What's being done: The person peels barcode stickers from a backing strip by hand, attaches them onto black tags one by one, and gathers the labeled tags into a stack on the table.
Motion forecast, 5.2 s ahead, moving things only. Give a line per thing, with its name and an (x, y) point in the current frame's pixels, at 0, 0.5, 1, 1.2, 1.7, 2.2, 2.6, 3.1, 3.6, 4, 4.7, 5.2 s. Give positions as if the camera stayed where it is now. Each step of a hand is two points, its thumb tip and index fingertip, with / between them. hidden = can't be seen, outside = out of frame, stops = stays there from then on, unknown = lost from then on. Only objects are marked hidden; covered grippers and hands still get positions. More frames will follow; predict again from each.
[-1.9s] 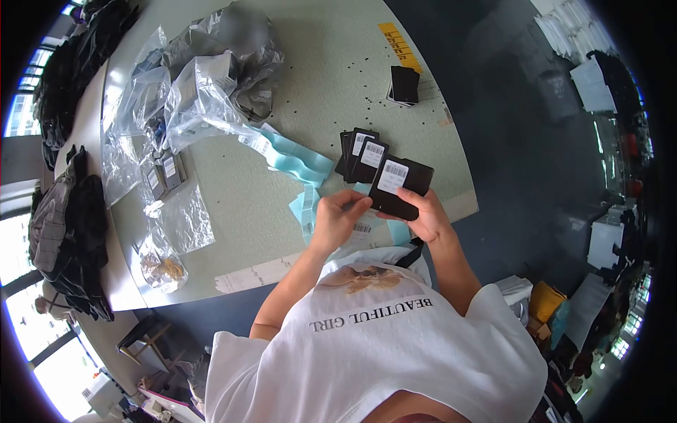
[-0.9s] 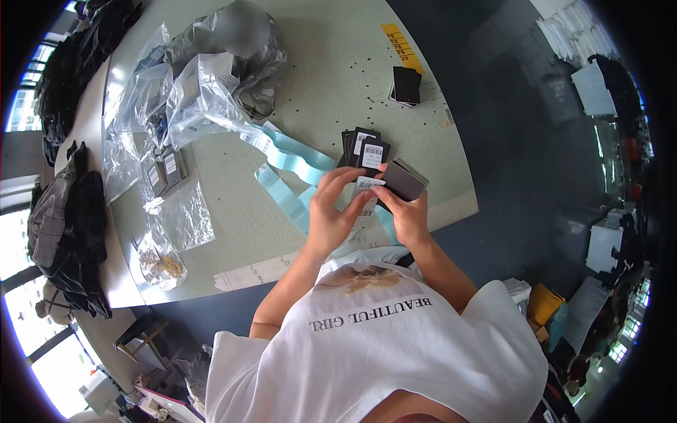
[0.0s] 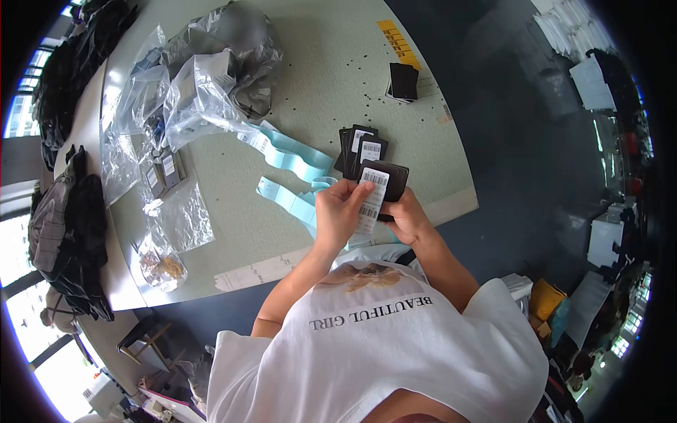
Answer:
stack of black tags: (387, 186) (387, 186) (388, 188) (392, 185) (395, 180) (420, 184) (426, 180) (409, 180) (395, 184) (390, 188) (390, 191) (396, 186)
light blue barcode sticker backing strip: (312, 197) (310, 193) (310, 191) (312, 189) (313, 182) (315, 183) (318, 182) (315, 171) (318, 173) stops
black tag with barcode sticker: (382, 188) (382, 188) (382, 190) (387, 187) (392, 180) (385, 172) (370, 150) stops
left hand: (370, 184)/(366, 195) (370, 184)/(366, 197) (369, 184)/(362, 198) (372, 190)/(362, 177) (357, 196)/(350, 191) (363, 184)/(361, 186) (361, 191)/(359, 164) (360, 188)/(351, 161) (356, 187)/(357, 182) (372, 185)/(369, 193) (373, 184)/(368, 195) (374, 206)/(367, 172)
right hand: (372, 200)/(366, 183) (372, 202)/(366, 183) (386, 193)/(374, 178) (387, 178)/(376, 173) (388, 181)/(376, 165) (412, 183)/(405, 169) (413, 180)/(411, 165) (381, 187)/(386, 168) (394, 190)/(382, 166) (379, 200)/(371, 181) (377, 201)/(370, 183) (389, 180)/(378, 174)

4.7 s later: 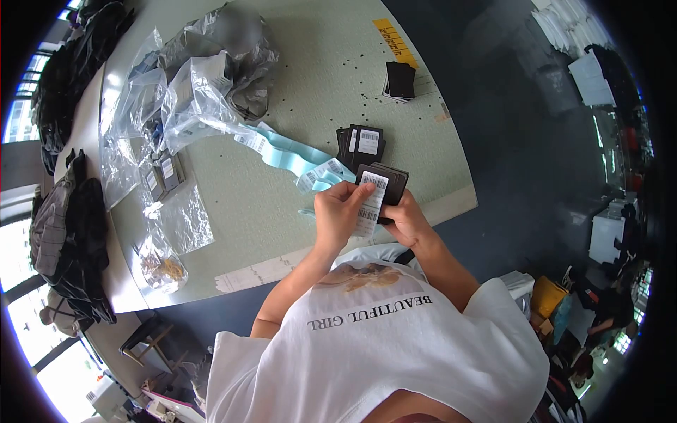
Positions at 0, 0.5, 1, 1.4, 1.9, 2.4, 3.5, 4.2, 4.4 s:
stack of black tags: (387, 190) (394, 186) (412, 178) (384, 185) (407, 184) (427, 179) (391, 186) stops
light blue barcode sticker backing strip: (317, 174) (317, 174) (322, 186) (307, 189) (316, 182) (313, 170) (313, 175) (319, 177) (319, 177)
black tag with barcode sticker: (380, 192) (388, 187) (409, 178) (380, 185) (388, 184) (370, 150) stops
left hand: (370, 184)/(365, 195) (371, 206)/(364, 172) (243, 233)/(246, 229) (259, 200)/(263, 193) (369, 199)/(363, 194) (350, 172)/(345, 163) (360, 186)/(361, 180) (373, 187)/(368, 200) (374, 187)/(367, 199)
right hand: (374, 201)/(367, 183) (386, 180)/(375, 174) (403, 179)/(401, 158) (375, 190)/(369, 169) (390, 188)/(387, 172) (415, 176)/(415, 159) (387, 190)/(377, 168) (376, 204)/(367, 182) (376, 204)/(367, 182)

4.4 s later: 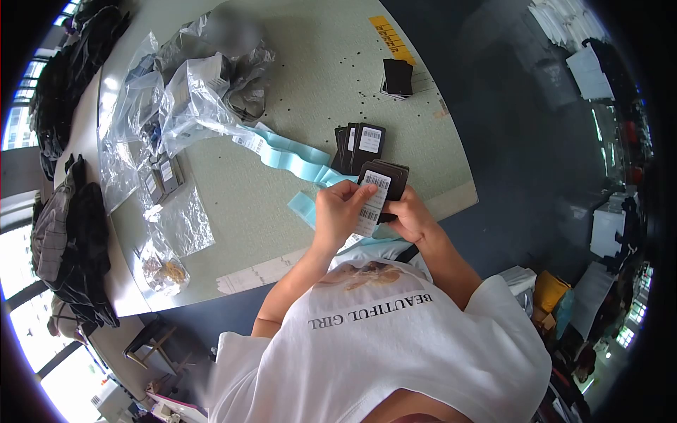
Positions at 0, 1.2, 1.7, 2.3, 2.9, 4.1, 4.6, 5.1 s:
stack of black tags: (387, 186) (397, 177) (409, 184) (431, 176) (405, 176) (387, 182) (387, 183) (396, 179)
light blue barcode sticker backing strip: (317, 177) (326, 183) (322, 178) (329, 166) (317, 175) (320, 177) stops
black tag with barcode sticker: (381, 188) (394, 178) (388, 186) (373, 146) stops
left hand: (373, 185)/(366, 197) (364, 215)/(370, 204) (365, 197)/(361, 196) (353, 174)/(349, 158) (363, 181)/(355, 160) (371, 181)/(368, 190) (371, 180)/(369, 190) (375, 201)/(360, 161)
right hand: (375, 203)/(366, 181) (390, 178)/(381, 163) (397, 187)/(389, 172) (422, 174)/(417, 159) (378, 183)/(383, 164) (375, 201)/(366, 177) (375, 202)/(366, 178) (388, 176)/(377, 165)

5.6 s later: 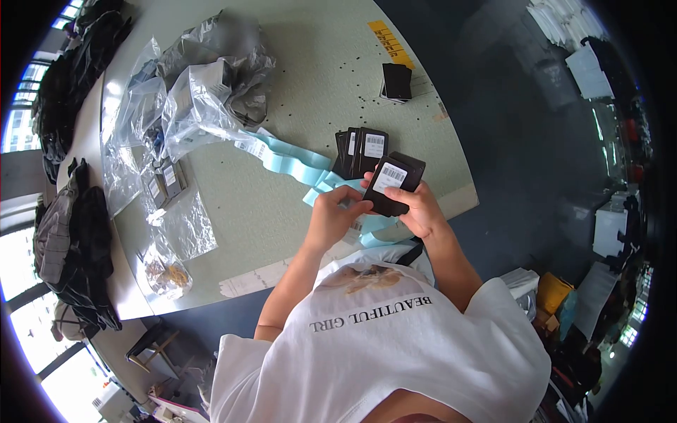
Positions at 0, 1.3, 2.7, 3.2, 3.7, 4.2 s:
stack of black tags: (399, 183) (406, 182) (382, 190) (393, 177) (394, 182) (431, 176)
light blue barcode sticker backing strip: (324, 183) (322, 182) (321, 181) (323, 183) (325, 183) (340, 192)
black tag with barcode sticker: (389, 185) (371, 150) (371, 150) (371, 150) (371, 150) hidden
black tag with barcode sticker: hidden hidden (374, 190) (388, 178) (390, 182) (378, 149)
left hand: (367, 204)/(362, 200) (373, 192)/(373, 179) (366, 178)/(362, 194) (373, 202)/(361, 170) (369, 204)/(365, 200) (355, 178)/(350, 175)
right hand: (388, 189)/(379, 169) (380, 186)/(382, 167) (380, 200)/(370, 187) (391, 171)/(377, 163) (389, 190)/(377, 170) (425, 174)/(420, 156)

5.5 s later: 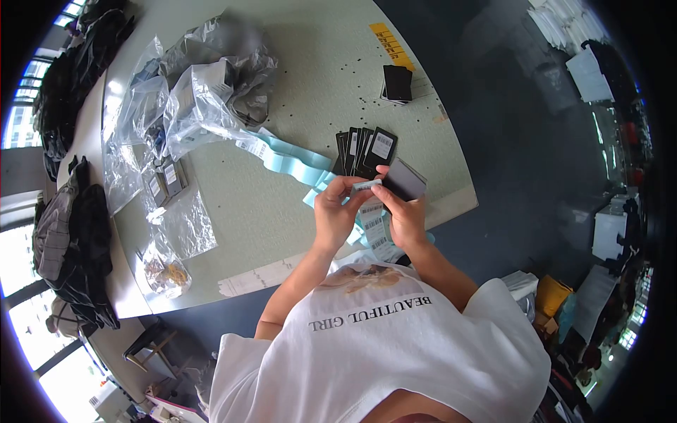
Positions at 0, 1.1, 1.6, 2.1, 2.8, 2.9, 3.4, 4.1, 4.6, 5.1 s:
stack of black tags: (403, 183) (382, 183) (382, 187) (380, 187) (394, 177) (400, 174) (427, 186) (414, 173) (398, 184) (388, 186)
black tag with barcode sticker: hidden (378, 185) (375, 189) (374, 189) (392, 177) (399, 174) (397, 185) (394, 153) stops
left hand: (365, 193)/(364, 184) (368, 183)/(369, 193) (368, 183)/(366, 196) (368, 179)/(366, 196) (373, 202)/(365, 174) (372, 212)/(376, 196) (382, 196)/(377, 196) (372, 194)/(357, 160) (359, 192)/(361, 181) (376, 188)/(373, 193)
right hand: (378, 189)/(382, 170) (375, 198)/(366, 182) (374, 201)/(364, 184) (379, 197)/(366, 183) (392, 171)/(378, 164) (399, 170)/(387, 159) (419, 183)/(412, 172) (386, 184)/(392, 158) (386, 191)/(381, 169) (378, 204)/(368, 176)

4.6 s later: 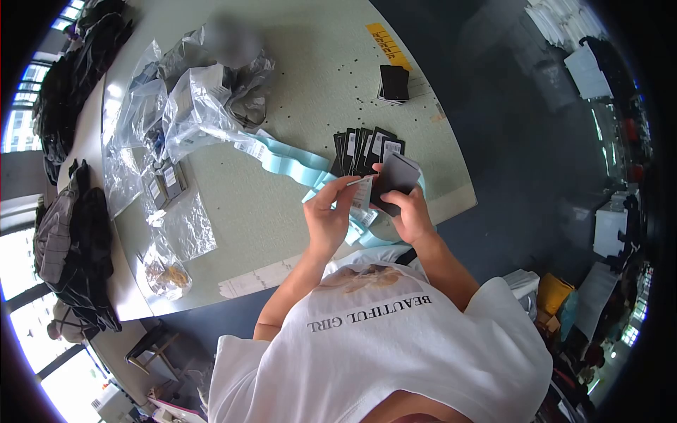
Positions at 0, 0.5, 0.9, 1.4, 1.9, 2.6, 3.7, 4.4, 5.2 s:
stack of black tags: (396, 183) (385, 185) (385, 186) (388, 184) (402, 174) (436, 188) (494, 278) (460, 408) (433, 143)
light blue barcode sticker backing strip: (322, 181) (321, 183) (321, 183) (323, 183) (326, 181) (335, 193) hidden (314, 163) (347, 188)
black tag with barcode sticker: hidden (381, 185) (381, 185) (385, 184) (401, 174) (436, 186) hidden (535, 208) hidden
left hand: (356, 191)/(359, 181) (373, 188)/(371, 193) (374, 186)/(370, 194) (374, 189)/(367, 182) (353, 194)/(349, 190) (406, 206)/(401, 204) (376, 192)/(373, 181) (371, 193)/(370, 177) (361, 192)/(340, 160)
right hand: (384, 191)/(379, 169) (376, 203)/(365, 176) (375, 204)/(363, 177) (386, 181)/(372, 172) (395, 175)/(391, 156) (427, 186)/(423, 173) (523, 296)/(492, 229) (503, 268)/(481, 216) (400, 159)/(402, 131)

